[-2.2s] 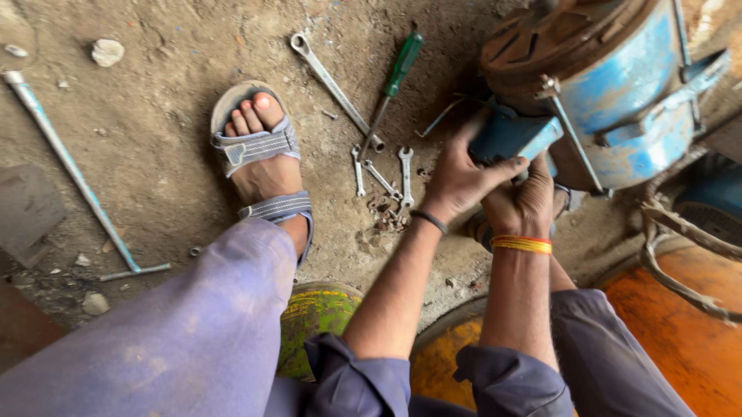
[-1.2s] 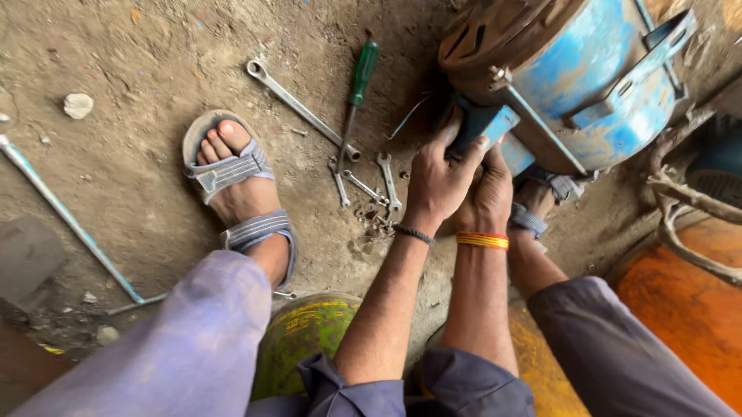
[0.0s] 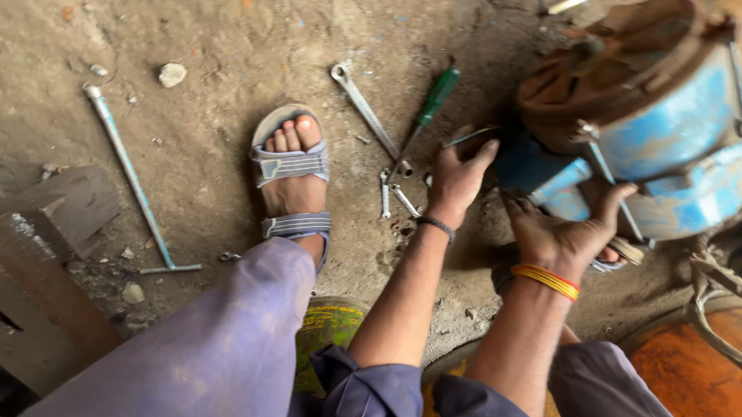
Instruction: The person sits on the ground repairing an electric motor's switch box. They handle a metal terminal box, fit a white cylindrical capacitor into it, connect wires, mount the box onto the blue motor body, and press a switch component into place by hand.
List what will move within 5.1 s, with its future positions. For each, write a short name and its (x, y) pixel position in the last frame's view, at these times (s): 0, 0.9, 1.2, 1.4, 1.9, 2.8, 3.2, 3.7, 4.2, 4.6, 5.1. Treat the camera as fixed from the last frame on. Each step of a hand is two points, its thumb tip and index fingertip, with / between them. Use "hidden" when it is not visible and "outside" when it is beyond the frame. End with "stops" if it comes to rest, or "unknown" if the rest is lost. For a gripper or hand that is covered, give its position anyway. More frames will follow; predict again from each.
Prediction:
blue electric motor with rusty fan: (643, 122) (635, 121) (629, 127) (628, 127) (628, 128) (627, 132) (630, 132) (637, 134) (628, 131) (633, 127) (633, 123)
left hand: (492, 139)/(480, 125) (505, 135)/(487, 154) (483, 162)/(488, 180) (463, 172)/(468, 179) (477, 145)/(482, 138) (437, 149)/(449, 136) (461, 152)/(458, 135) (448, 160)/(453, 153) (488, 123)/(504, 121) (476, 157)/(475, 160) (498, 195)/(492, 167)
right hand: (635, 189)/(581, 154) (641, 187)/(597, 155) (641, 187)/(596, 152) (642, 186)/(594, 150) (642, 188)/(595, 152) (639, 188)/(593, 155) (637, 188)/(584, 150) (633, 182)/(584, 143) (636, 190)/(590, 155) stops

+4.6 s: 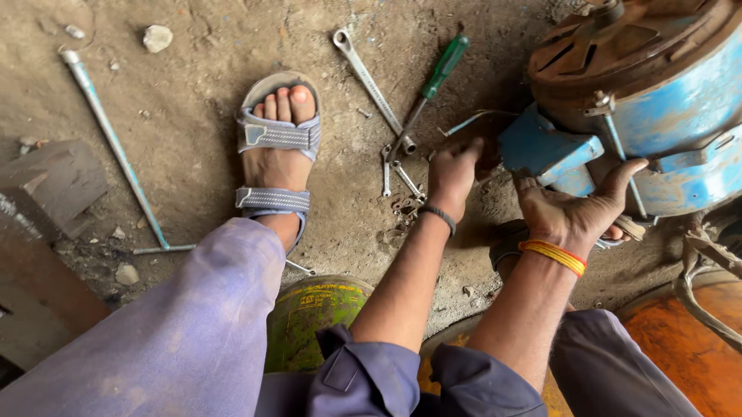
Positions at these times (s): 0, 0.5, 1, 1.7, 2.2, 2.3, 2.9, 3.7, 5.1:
blue electric motor with rusty fan: (643, 98) (643, 94) (641, 98) (641, 99) (639, 100) (639, 100) (637, 103) (636, 105) (634, 112)
left hand: (479, 131)/(478, 135) (502, 170)/(495, 141) (507, 172)/(493, 131) (485, 164)/(498, 154) (511, 172)/(496, 145) (507, 171)/(499, 148) (495, 170)/(499, 155) (496, 157)/(498, 144) (477, 161)/(493, 151)

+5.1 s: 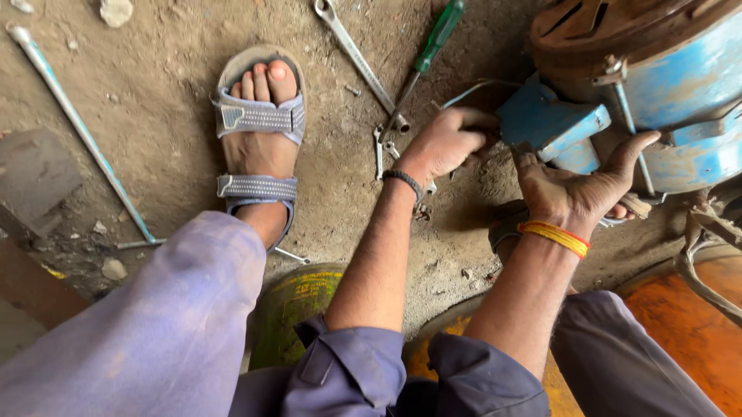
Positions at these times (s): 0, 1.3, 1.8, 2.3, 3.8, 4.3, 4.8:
blue electric motor with rusty fan: (643, 79) (641, 79) (657, 59) (642, 85) (594, 67) stops
blue metal terminal box: (552, 124) (551, 124) (535, 132) (518, 136) (501, 136) stops
blue vibrator motor in rusty tube frame: (716, 229) (716, 229) (716, 229) (716, 229) outside outside outside
left hand: (475, 138)/(492, 127) (462, 150)/(479, 154) (522, 126)/(503, 145) (509, 111)/(486, 133) outside outside outside
right hand: (658, 137)/(612, 100) (656, 137)/(606, 102) (635, 139)/(588, 110) (579, 177)/(551, 123) outside outside/(740, 309) (710, 275)/(692, 265)

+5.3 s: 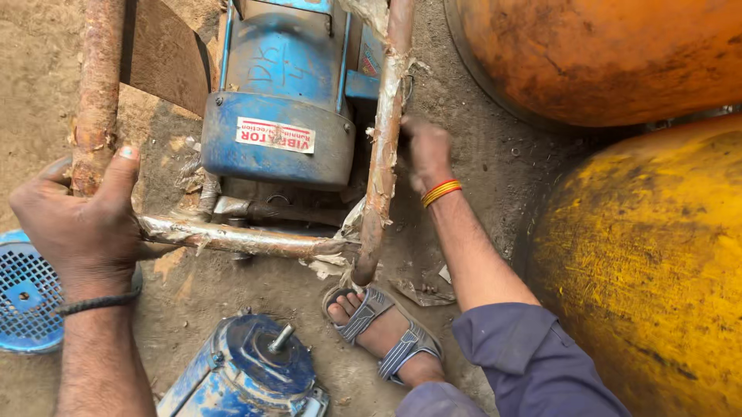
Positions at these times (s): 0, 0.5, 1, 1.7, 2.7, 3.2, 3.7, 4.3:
left hand: (129, 152)/(117, 169) (129, 155)/(119, 176) (127, 156)/(117, 180) (126, 153)/(116, 187) (124, 154)/(118, 183) (124, 154)/(112, 181) (118, 164)/(115, 192) (122, 162)/(118, 182)
right hand: (402, 121)/(395, 117) (446, 79)/(406, 111) (419, 95)/(406, 107) (405, 88)/(379, 96) (392, 75)/(380, 81) (371, 119)/(361, 123) (387, 114)/(367, 114) (399, 70)/(375, 73)

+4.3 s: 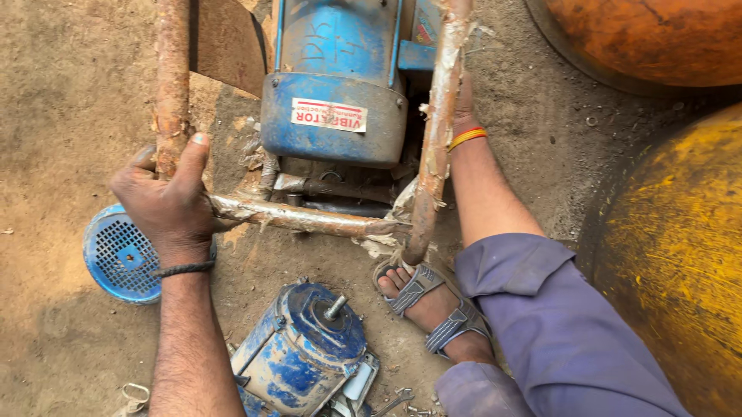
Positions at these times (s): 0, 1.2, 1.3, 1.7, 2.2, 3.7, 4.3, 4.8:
blue metal terminal box: (357, 385) (357, 385) (357, 385) (357, 385) (365, 374) (410, 384) (387, 398) (392, 391)
white cylindrical capacitor: (358, 380) (358, 380) (358, 380) (358, 380) (358, 380) (387, 410) outside outside
blue vibrator motor in rusty tube frame: (336, 83) (391, 128) (398, 136) (357, 227) stops
right hand: (459, 32)/(432, 37) (465, 81)/(448, 74) (459, 98)/(445, 87) (379, 332)/(380, 283) outside (411, 383)/(403, 359) outside/(385, 373) (394, 414)/(386, 362)

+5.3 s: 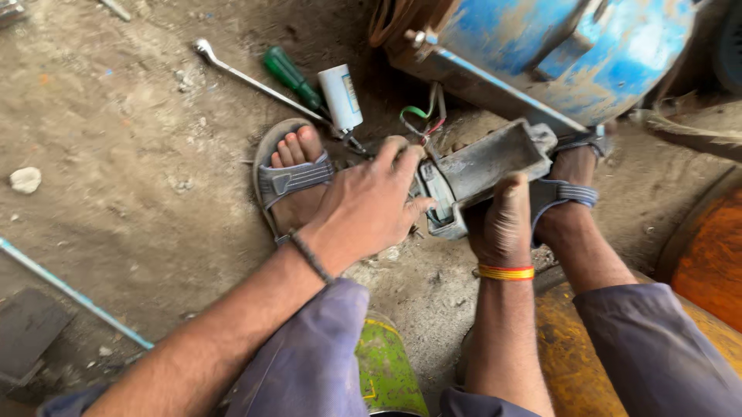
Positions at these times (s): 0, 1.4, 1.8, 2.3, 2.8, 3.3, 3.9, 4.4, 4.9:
blue metal terminal box: (481, 174) (432, 138) (459, 141) (448, 139) (439, 141) (433, 135) (425, 124) (429, 124) (431, 126)
left hand: (435, 204)/(412, 155) (382, 166)/(380, 114) (423, 214)/(373, 117) (421, 178)/(381, 100) (406, 168)/(366, 85) (394, 168)/(366, 84) (386, 157)/(348, 83) (391, 162)/(359, 83) (386, 163)/(365, 91)
right hand: (523, 185)/(487, 144) (470, 119)/(452, 105) (494, 113)/(468, 109) (488, 130)/(457, 118) (485, 127)/(452, 114) (490, 119)/(436, 100) (480, 106)/(429, 91) (486, 105)/(432, 90) (474, 97)/(438, 95)

